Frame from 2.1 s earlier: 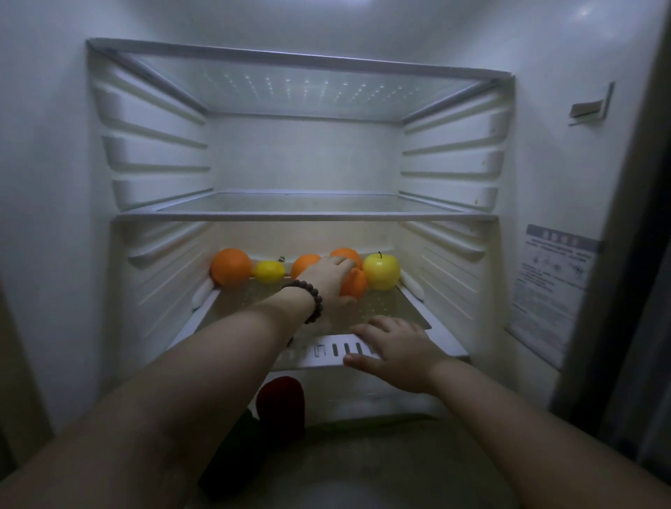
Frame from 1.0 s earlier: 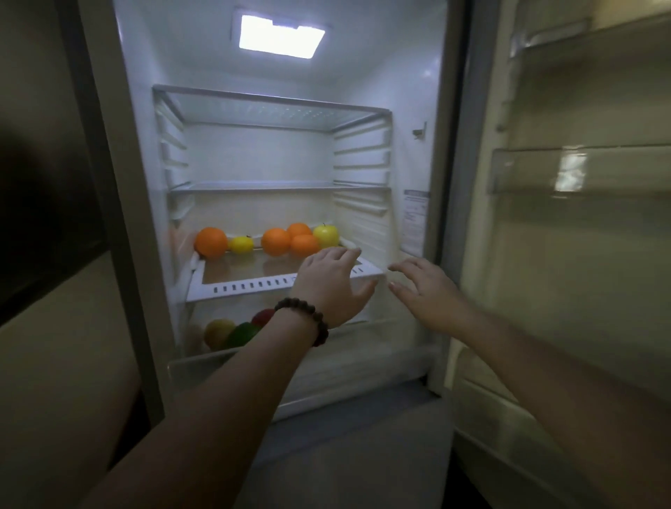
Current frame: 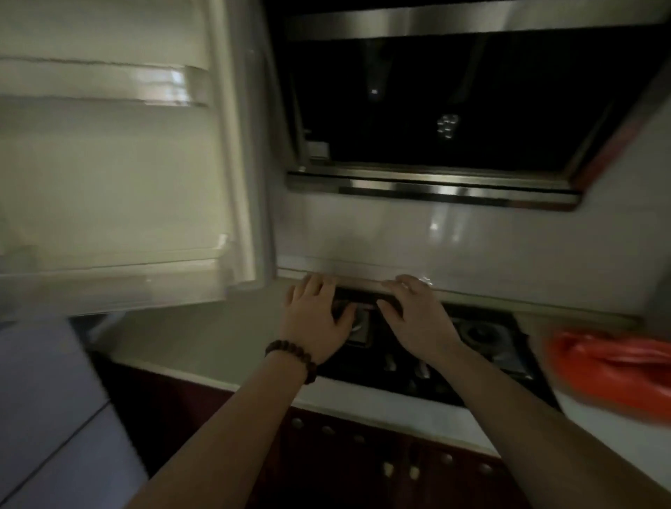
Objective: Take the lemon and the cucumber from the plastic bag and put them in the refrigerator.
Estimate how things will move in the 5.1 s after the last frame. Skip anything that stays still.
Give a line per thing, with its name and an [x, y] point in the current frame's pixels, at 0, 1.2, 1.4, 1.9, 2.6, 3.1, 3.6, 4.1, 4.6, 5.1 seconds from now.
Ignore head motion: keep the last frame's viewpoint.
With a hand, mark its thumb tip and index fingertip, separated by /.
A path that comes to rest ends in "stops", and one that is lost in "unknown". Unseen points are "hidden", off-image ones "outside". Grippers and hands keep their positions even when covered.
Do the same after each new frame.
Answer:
red plastic bag: [613, 369] [613, 369] [613, 369] [613, 369] outside [669, 399] outside outside outside outside
yellow lemon: hidden hidden hidden hidden hidden outside outside [663, 359] [668, 363] outside
left hand: [355, 302]/[335, 272] [648, 342]/[620, 319] [644, 339]/[621, 316] [635, 360]/[616, 320] [609, 346]/[610, 337] [607, 335]/[580, 339] [655, 361]/[636, 350] [647, 370]/[608, 343] outside/[659, 365] [652, 385]/[653, 367]
right hand: [380, 299]/[383, 279] outside outside outside/[664, 328] [658, 348]/[644, 345] [644, 343]/[636, 344] [669, 348]/[655, 335] [664, 355]/[649, 351] outside/[659, 355] outside/[657, 358]

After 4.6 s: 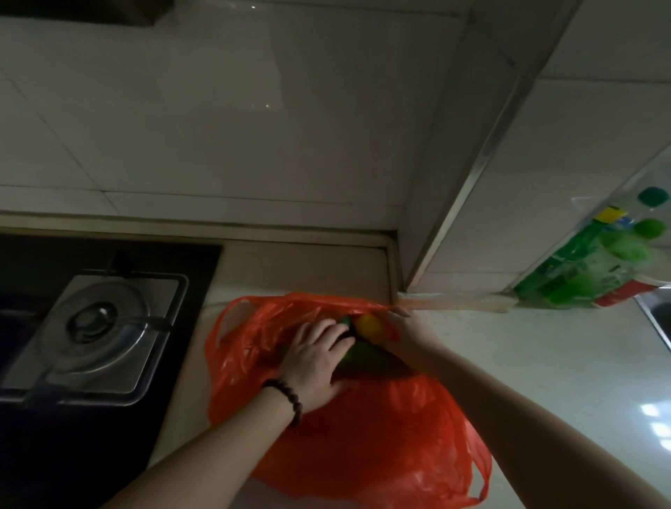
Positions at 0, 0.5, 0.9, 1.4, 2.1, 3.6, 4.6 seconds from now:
bumpy green cucumber: [351, 357] [355, 366] [358, 372] [366, 295] hidden hidden hidden
yellow lemon: [369, 326] [368, 335] [385, 326] [423, 285] outside hidden hidden
left hand: [356, 377]/[354, 334] [332, 368]/[348, 334] [328, 368]/[343, 334] [358, 316]/[332, 277] outside unknown
right hand: [370, 336]/[373, 307] [367, 344]/[366, 314] [387, 334]/[385, 308] [421, 292]/[424, 271] outside unknown

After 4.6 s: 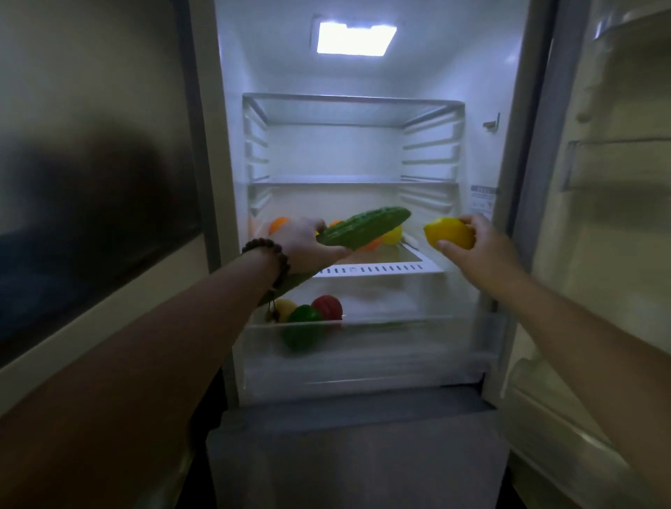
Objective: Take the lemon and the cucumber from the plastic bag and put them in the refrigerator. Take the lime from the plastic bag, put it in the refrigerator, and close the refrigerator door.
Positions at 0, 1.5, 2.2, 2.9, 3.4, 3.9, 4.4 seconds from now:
bumpy green cucumber: [341, 238] [356, 339] [356, 339] [356, 339] [356, 339] [356, 339] hidden
yellow lemon: [449, 234] [398, 230] [387, 236] [389, 240] [389, 240] [389, 240] hidden
left hand: [350, 248]/[330, 235] [357, 271]/[347, 255] [355, 271]/[344, 259] [361, 233]/[348, 213] [519, 308]/[495, 271] outside unknown
right hand: [435, 240]/[454, 219] [395, 237]/[402, 227] [390, 246]/[388, 225] [400, 239]/[406, 219] [531, 319]/[538, 299] unknown

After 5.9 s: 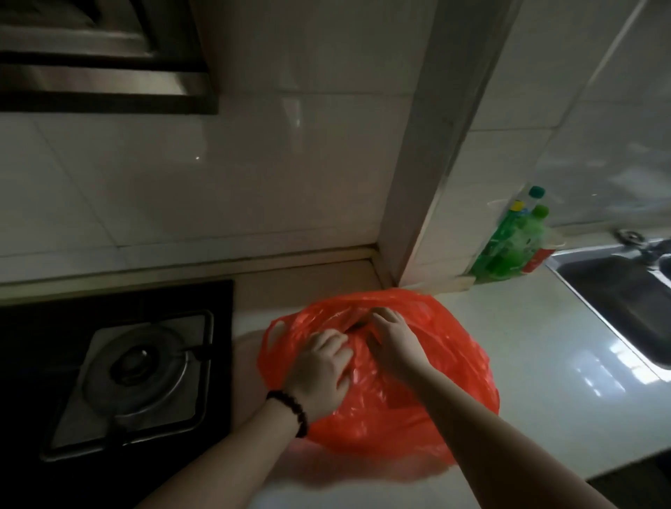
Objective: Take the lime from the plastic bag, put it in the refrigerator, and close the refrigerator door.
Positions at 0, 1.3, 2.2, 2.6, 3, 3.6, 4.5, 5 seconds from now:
dark green lime: hidden [333, 316] [135, 385] hidden hidden hidden hidden hidden
dark green lime: hidden [361, 306] [222, 343] hidden hidden hidden hidden hidden
left hand: [350, 373]/[354, 352] [345, 321]/[324, 293] [162, 386]/[93, 359] unknown
right hand: [366, 332]/[358, 313] [356, 314]/[351, 285] [207, 378]/[193, 313] unknown

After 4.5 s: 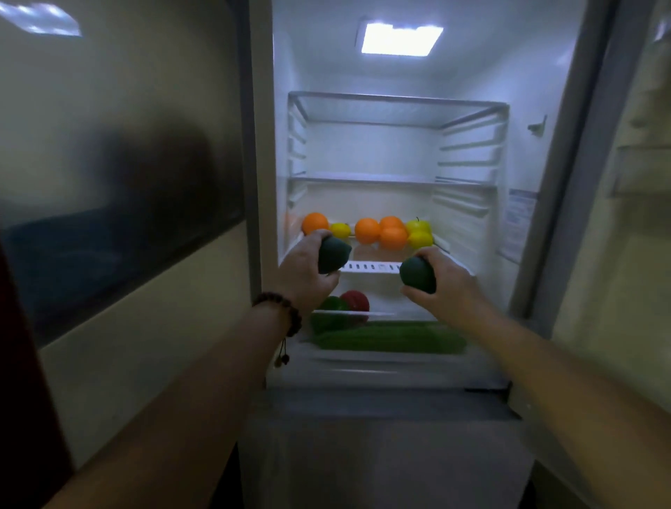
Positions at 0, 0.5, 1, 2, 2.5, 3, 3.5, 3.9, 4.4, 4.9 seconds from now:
dark green lime: [332, 254] [331, 226] [326, 231] [322, 238] stops
dark green lime: [417, 273] [374, 226] [346, 230] [346, 235] stops
clear plastic crisper drawer: [388, 344] [388, 344] [388, 344] [388, 344] [388, 344] [393, 346] [387, 328] [382, 311] [376, 295] [372, 307]
left hand: [341, 273]/[334, 233] [335, 235]/[327, 215] [325, 236]/[318, 222] [344, 232]/[335, 213] [361, 271]/[338, 242] [366, 344]/[304, 302] [380, 323]/[303, 296] [372, 305]/[307, 285] [367, 295]/[310, 274] [357, 300]/[310, 272]
right hand: [400, 289]/[410, 258] [366, 236]/[372, 214] [346, 235]/[345, 220] [355, 237]/[352, 217] [383, 278]/[390, 254] [410, 338]/[488, 318] [394, 318]/[471, 306] [386, 301]/[452, 290] [382, 290]/[438, 282] [397, 292]/[442, 279]

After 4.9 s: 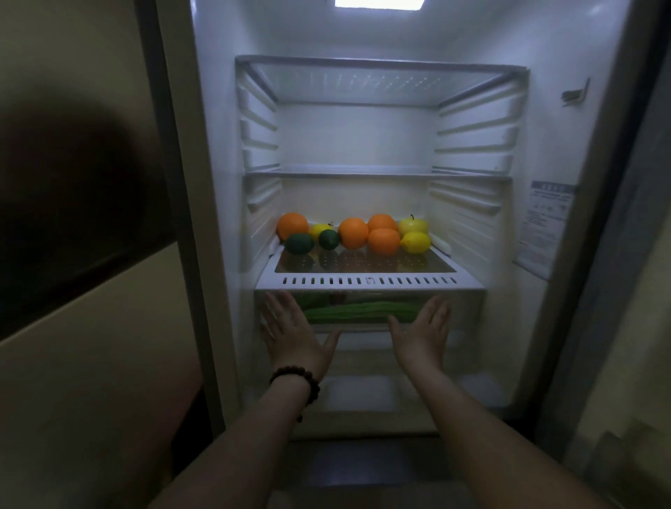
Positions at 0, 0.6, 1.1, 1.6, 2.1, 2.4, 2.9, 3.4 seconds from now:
refrigerator door: [634, 367] [634, 367] [634, 367] [634, 367] outside outside [579, 274] [463, 232]
left hand: [339, 326]/[279, 292] [388, 424]/[342, 364] outside unknown
right hand: [389, 313]/[444, 295] [422, 422]/[445, 371] outside unknown

